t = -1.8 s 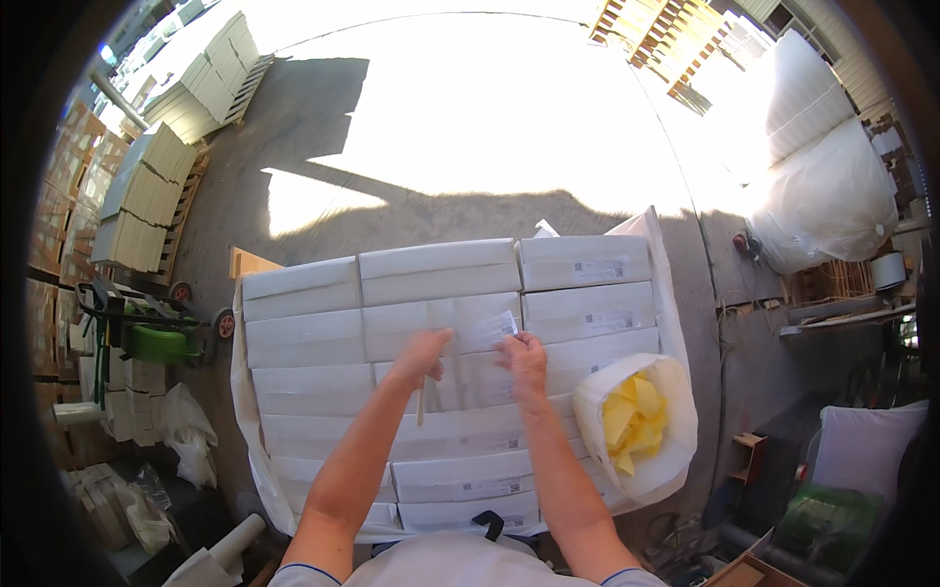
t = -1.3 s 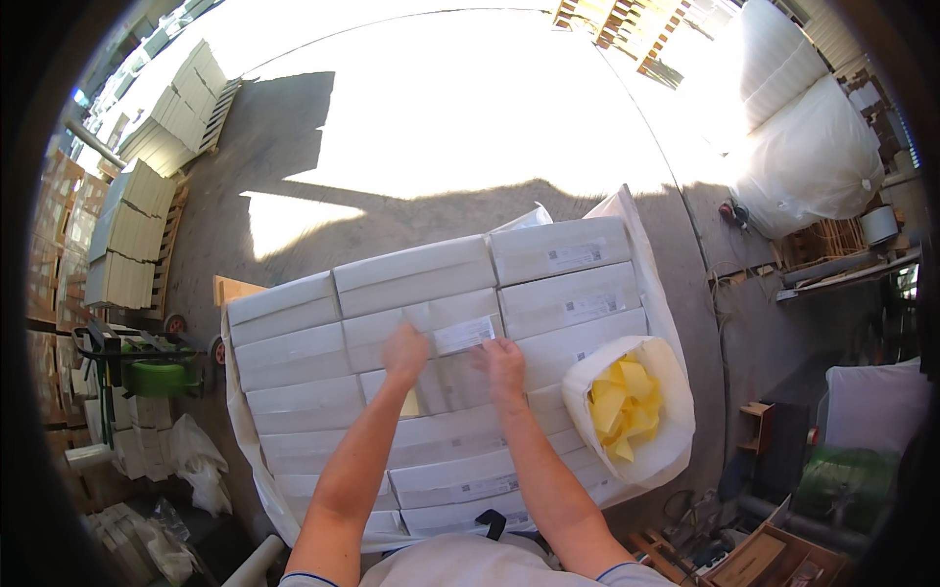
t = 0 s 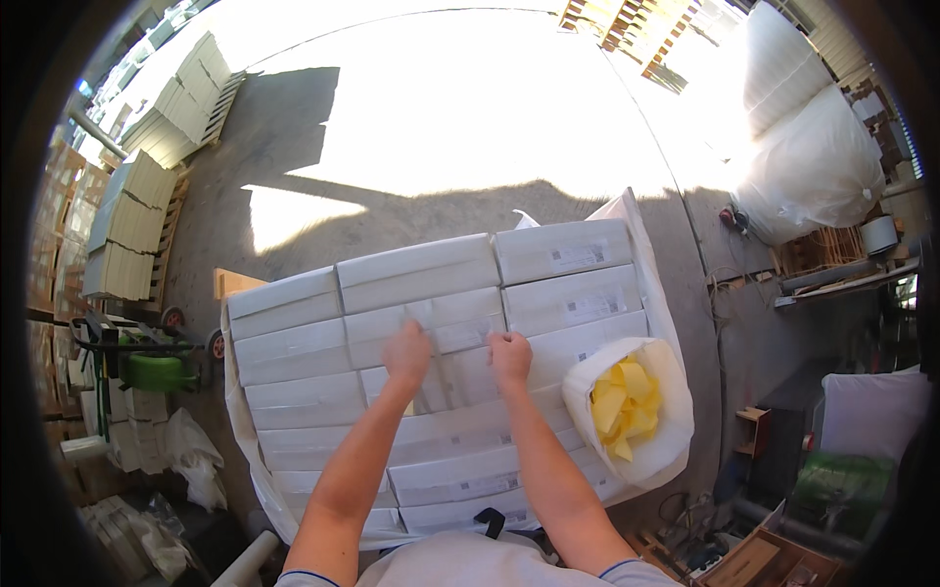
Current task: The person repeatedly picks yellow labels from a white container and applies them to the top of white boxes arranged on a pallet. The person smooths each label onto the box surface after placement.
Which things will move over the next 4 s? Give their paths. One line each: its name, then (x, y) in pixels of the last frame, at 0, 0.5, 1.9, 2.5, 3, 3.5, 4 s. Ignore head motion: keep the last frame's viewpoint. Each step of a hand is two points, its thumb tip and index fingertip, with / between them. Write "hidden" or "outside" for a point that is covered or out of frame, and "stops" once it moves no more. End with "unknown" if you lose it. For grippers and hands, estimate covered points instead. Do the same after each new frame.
white printed label: hidden hidden (435, 515) (452, 514) (451, 538) stops
stack of yellow-backed labels: (408, 405) (405, 416) (429, 536) (434, 550) (426, 556) (418, 552) (416, 549)
left hand: (421, 334)/(417, 333) (411, 342)/(405, 332) (430, 463)/(467, 480) (444, 481)/(466, 490) (463, 505)/(468, 500) stops
right hand: (489, 330)/(494, 337) (447, 311)/(431, 331) (453, 488)/(451, 480) (486, 490)/(482, 490) (487, 508)/(475, 503) (477, 512)/(472, 506) (476, 513)/(473, 509)

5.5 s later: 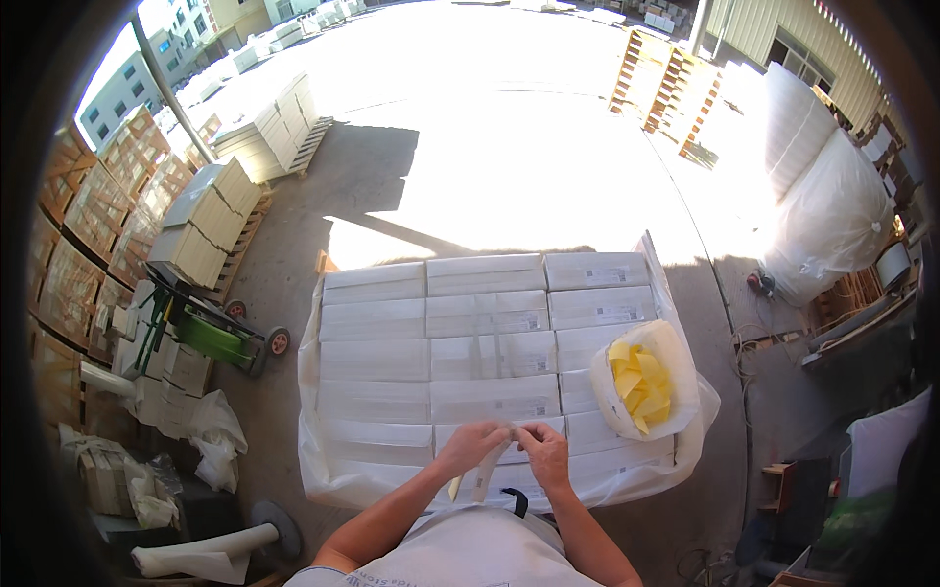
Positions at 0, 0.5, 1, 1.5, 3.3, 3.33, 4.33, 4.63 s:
white printed label: (489, 462) (527, 453) (527, 446) (563, 440) (522, 337) (522, 332) (511, 282) (511, 281)
stack of yellow-backed labels: (455, 484) (476, 484) hidden hidden (464, 404) (463, 400) hidden hidden
yellow backing strip: hidden (532, 461) (539, 451) (623, 352) hidden hidden hidden hidden
left hand: (503, 431)/(507, 434) (519, 425)/(520, 420) (511, 425)/(512, 425) (626, 384)/(627, 377) (488, 352)/(488, 357) (486, 345)/(486, 349) (481, 285)/(475, 290) (484, 288)/(473, 289)
right hand: (517, 431)/(518, 432) (526, 424)/(526, 423) (546, 424)/(540, 427) (563, 447)/(553, 450) (554, 337)/(553, 339) (554, 333)/(553, 334) (536, 291)/(541, 296) (537, 292)/(546, 299)

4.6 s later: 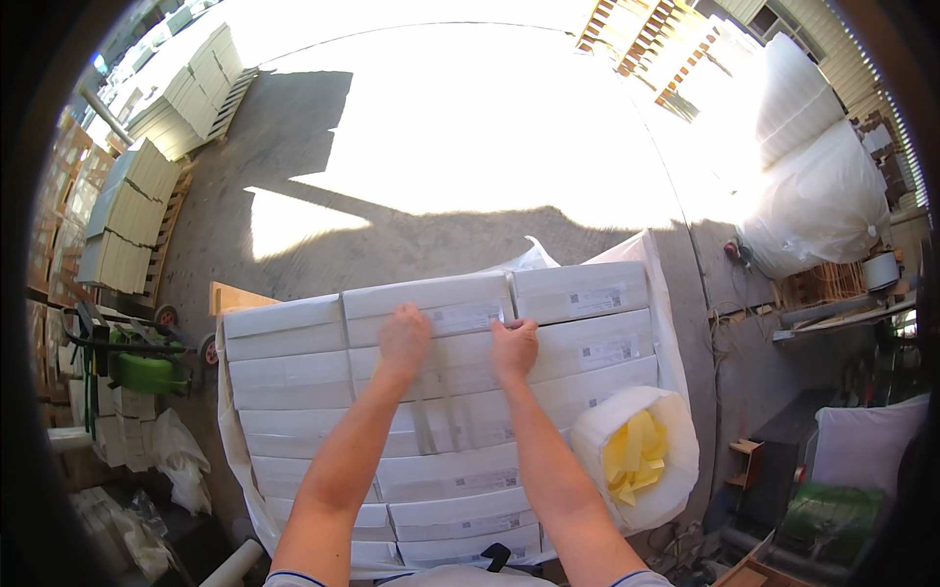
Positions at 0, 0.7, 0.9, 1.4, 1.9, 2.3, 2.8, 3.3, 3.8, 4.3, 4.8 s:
white container of yellow backing strips: (634, 455) (634, 455) (634, 455) (637, 452) (529, 476) (479, 516) (488, 514) stops
stack of yellow-backed labels: hidden (382, 391) (371, 421) (403, 569) outside outside outside outside outside outside outside
left hand: (427, 317)/(413, 318) (412, 324)/(395, 317) (367, 350)/(363, 349) (397, 528)/(405, 533) (355, 562)/(353, 560) (358, 576)/(358, 568) (352, 570)/(397, 574) outside outside outside outside
right hand: (500, 321)/(512, 328) (510, 329)/(510, 323) (515, 417)/(513, 410) (604, 468)/(613, 454) (511, 524)/(509, 509) (456, 556)/(456, 543) outside outside outside outside outside

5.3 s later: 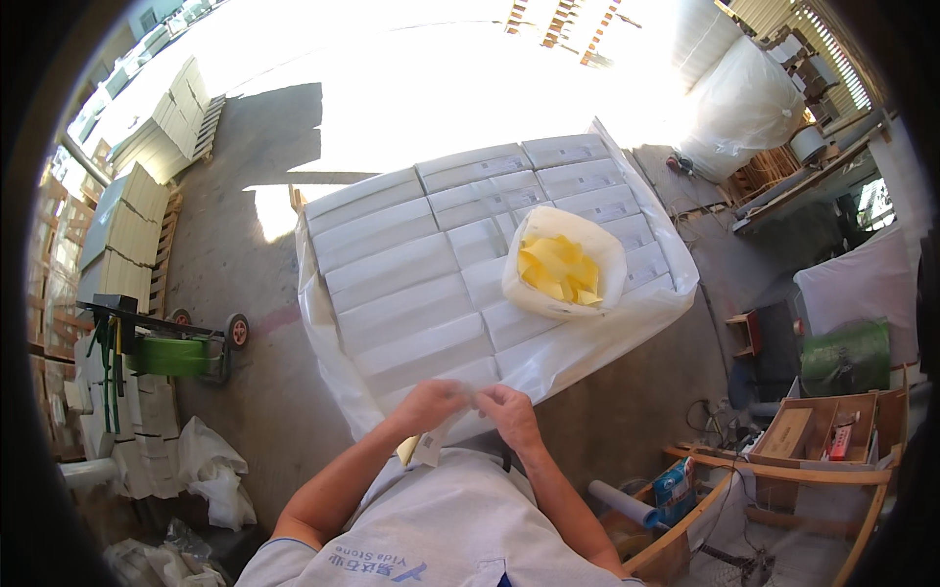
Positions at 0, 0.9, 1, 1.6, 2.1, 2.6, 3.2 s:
white printed label: (438, 433) (440, 420) (442, 419) (482, 400) (498, 392) (505, 377) (630, 356)
stack of yellow-backed labels: (408, 448) (414, 442) (416, 440) (432, 430) (443, 422) (455, 401) hidden
yellow backing strip: hidden hidden hidden (480, 415) (496, 403) (497, 385) (537, 253)
left hand: (467, 399)/(468, 399) (463, 382)/(469, 385) (464, 383)/(468, 385) (482, 377)/(494, 381) (494, 367)/(493, 358) (511, 355)/(507, 355) (540, 262)/(534, 255)
right hand: (477, 396)/(475, 398) (483, 387)/(486, 379) (479, 385)/(484, 379) (492, 377)/(492, 377) (498, 362)/(493, 364) (530, 360)/(526, 361) (651, 378)/(646, 375)

